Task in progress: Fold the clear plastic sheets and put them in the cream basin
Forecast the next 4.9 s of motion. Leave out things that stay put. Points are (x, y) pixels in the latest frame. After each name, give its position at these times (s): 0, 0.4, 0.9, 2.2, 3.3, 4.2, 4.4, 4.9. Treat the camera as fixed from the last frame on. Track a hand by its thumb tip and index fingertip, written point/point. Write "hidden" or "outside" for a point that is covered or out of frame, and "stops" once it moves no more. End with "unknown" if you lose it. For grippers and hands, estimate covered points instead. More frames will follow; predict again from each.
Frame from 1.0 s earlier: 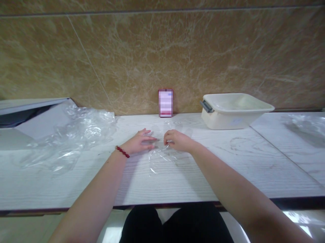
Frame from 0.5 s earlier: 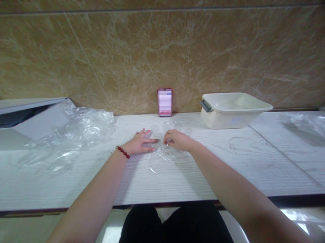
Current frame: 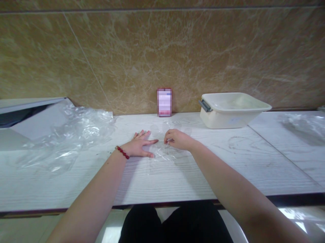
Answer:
clear plastic sheet: (168, 148) (168, 148) (168, 149) (172, 145) (171, 145) (177, 146) stops
left hand: (153, 156)/(156, 141) (152, 159)/(156, 140) (150, 160)/(155, 140) (148, 135)/(149, 132) (154, 132)/(153, 130) (173, 128)/(174, 128) (174, 131)/(173, 128) (169, 134)/(172, 133)
right hand: (170, 142)/(165, 144) (170, 139)/(165, 143) (167, 147)/(164, 142) (193, 123)/(191, 122) (190, 127)/(191, 128) (175, 130)/(176, 132) (173, 127)/(173, 132) (185, 136)/(182, 133)

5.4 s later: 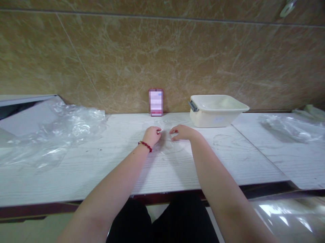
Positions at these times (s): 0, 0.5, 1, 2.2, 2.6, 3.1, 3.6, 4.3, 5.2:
clear plastic sheet: (167, 143) (166, 143) (167, 143) (168, 143) (167, 143) (167, 143) (166, 144) (161, 145) (158, 163)
left hand: (161, 133)/(162, 131) (160, 133)/(161, 131) (171, 144)/(172, 138) (172, 146)/(168, 137) (171, 146)/(167, 139) (170, 146)/(166, 139) (161, 135)/(162, 129) (145, 170)/(148, 165) (141, 191)/(146, 190)
right hand: (173, 141)/(169, 134) (173, 142)/(169, 135) (174, 143)/(169, 134) (173, 143)/(169, 134) (175, 143)/(170, 134) (175, 143)/(170, 135) (174, 134)/(171, 130) (176, 167)/(174, 166) (174, 175)/(165, 161)

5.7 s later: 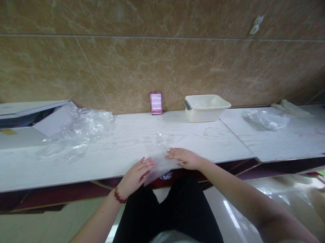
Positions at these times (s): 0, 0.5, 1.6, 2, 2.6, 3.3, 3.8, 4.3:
clear plastic sheet: (161, 159) (161, 145) (160, 140) (161, 140) (165, 142) (161, 142) stops
left hand: (150, 174)/(156, 165) (153, 140)/(154, 142) (152, 135)/(149, 133) (153, 137)/(150, 133) (166, 145)/(162, 136) (164, 147)/(162, 136) (156, 147)/(152, 136) (150, 149)/(146, 133)
right hand: (175, 162)/(166, 158) (169, 139)/(169, 139) (170, 135)/(171, 129) (170, 136)/(171, 129) (170, 137)/(170, 135) (165, 138)/(163, 133) (166, 140)/(168, 131) (174, 139)/(175, 130)

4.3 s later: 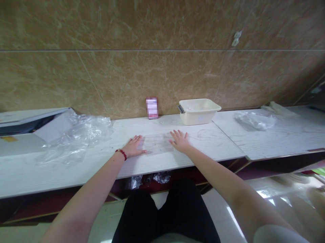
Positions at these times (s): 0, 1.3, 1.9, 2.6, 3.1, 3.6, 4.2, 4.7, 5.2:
clear plastic sheet: (156, 144) (162, 147) (161, 141) (154, 150) (155, 146) (157, 150) (156, 148) (160, 147) (161, 156)
left hand: (146, 151)/(142, 136) (162, 150)/(164, 146) (153, 135)/(160, 134) (149, 142)/(155, 141) (147, 138)/(153, 134) (149, 147)/(152, 140) (145, 141)/(147, 142) (151, 146)/(154, 140) (151, 152)/(162, 146)
right hand: (169, 141)/(170, 133) (174, 152)/(174, 141) (175, 130)/(174, 133) (168, 135)/(169, 135) (165, 144)/(165, 145) (167, 144)/(164, 141) (170, 144)/(169, 145) (171, 144)/(171, 137) (166, 142)/(163, 144)

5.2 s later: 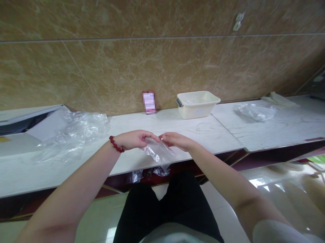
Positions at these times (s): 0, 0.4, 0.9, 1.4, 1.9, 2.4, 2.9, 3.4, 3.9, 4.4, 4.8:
clear plastic sheet: (159, 152) (156, 146) (158, 145) (162, 140) (165, 137) (177, 119) (207, 83) (195, 102) (195, 102) (192, 102) (190, 103)
left hand: (148, 148)/(159, 142) (150, 131)/(152, 128) (155, 139)/(156, 138) (156, 140)/(157, 133) (164, 142)/(165, 134) (164, 127)/(164, 121) (161, 126)/(162, 124) (162, 127)/(163, 126) stops
right hand: (164, 137)/(160, 139) (156, 152)/(156, 151) (157, 146)/(157, 147) (165, 138)/(165, 145) (168, 134)/(169, 138) (182, 113)/(184, 115) (210, 78)/(210, 79) (199, 98)/(200, 100) (198, 99)/(201, 97) (197, 100)/(195, 99) (193, 104)/(192, 107)

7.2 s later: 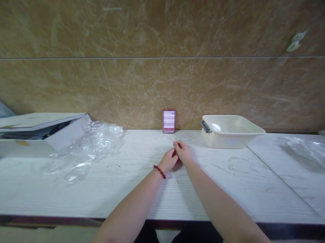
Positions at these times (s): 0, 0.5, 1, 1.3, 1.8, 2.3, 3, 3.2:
clear plastic sheet: (93, 146) (93, 146) (93, 146) (93, 146) (93, 146) (97, 142) (93, 138) (95, 144)
left hand: (179, 154)/(182, 151) (176, 153)/(179, 150) (153, 148)/(155, 142) (118, 142)/(120, 136) (104, 146)/(103, 134) (109, 153)/(110, 152) (82, 119)/(77, 122) (83, 132)/(79, 137)

